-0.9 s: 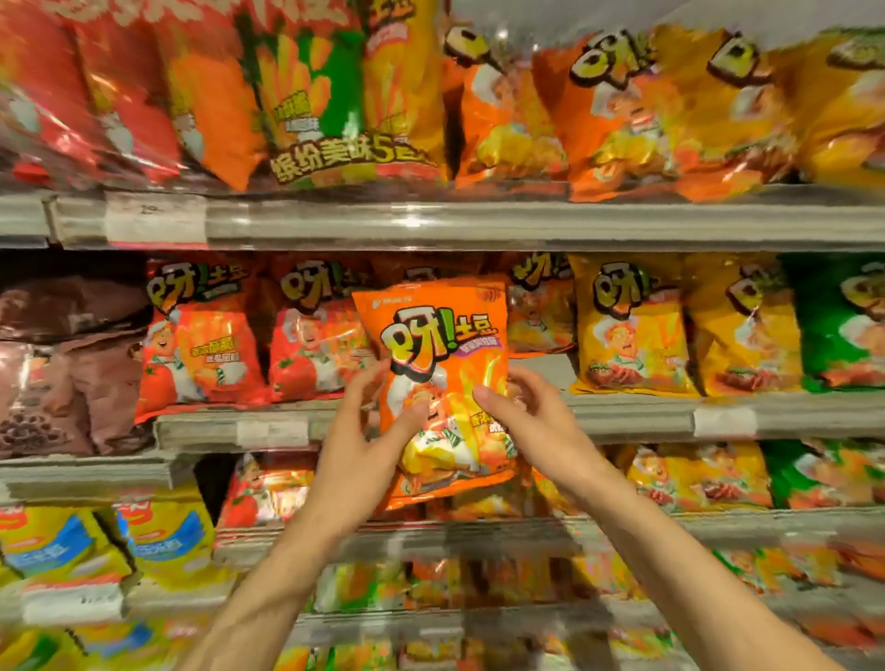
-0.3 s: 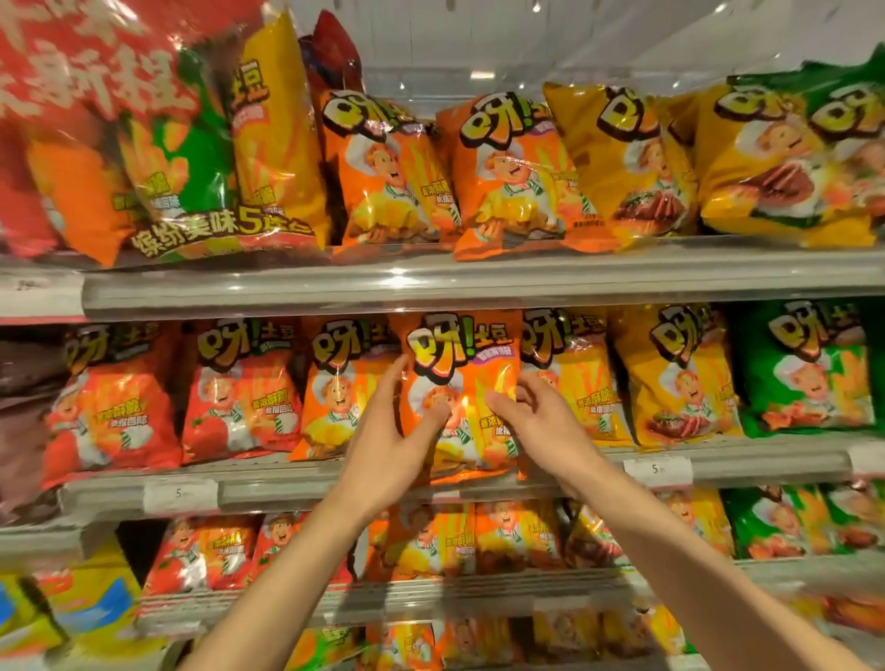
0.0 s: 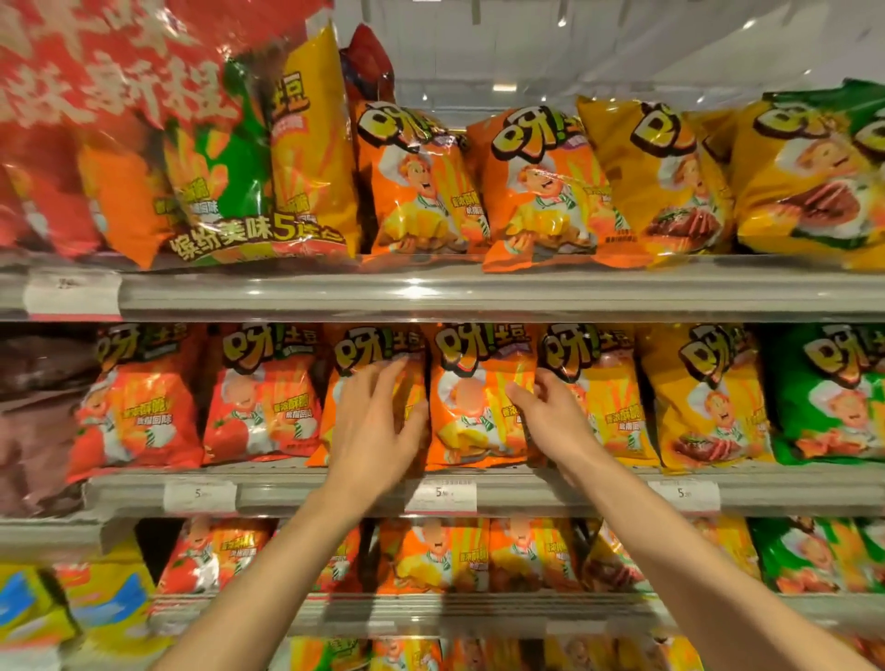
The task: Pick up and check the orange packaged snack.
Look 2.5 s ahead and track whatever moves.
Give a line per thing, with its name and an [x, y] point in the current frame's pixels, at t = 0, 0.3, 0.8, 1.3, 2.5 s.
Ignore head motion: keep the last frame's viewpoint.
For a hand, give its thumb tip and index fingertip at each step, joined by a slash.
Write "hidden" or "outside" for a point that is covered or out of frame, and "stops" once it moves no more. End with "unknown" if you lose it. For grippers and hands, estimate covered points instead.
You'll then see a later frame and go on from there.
left hand: [424, 401]/[403, 359] [403, 415]/[383, 372] [408, 393]/[378, 358] stops
right hand: [510, 379]/[527, 363] [524, 381]/[544, 362] [526, 382]/[552, 360] [468, 399]/[507, 364] [460, 399]/[496, 362]

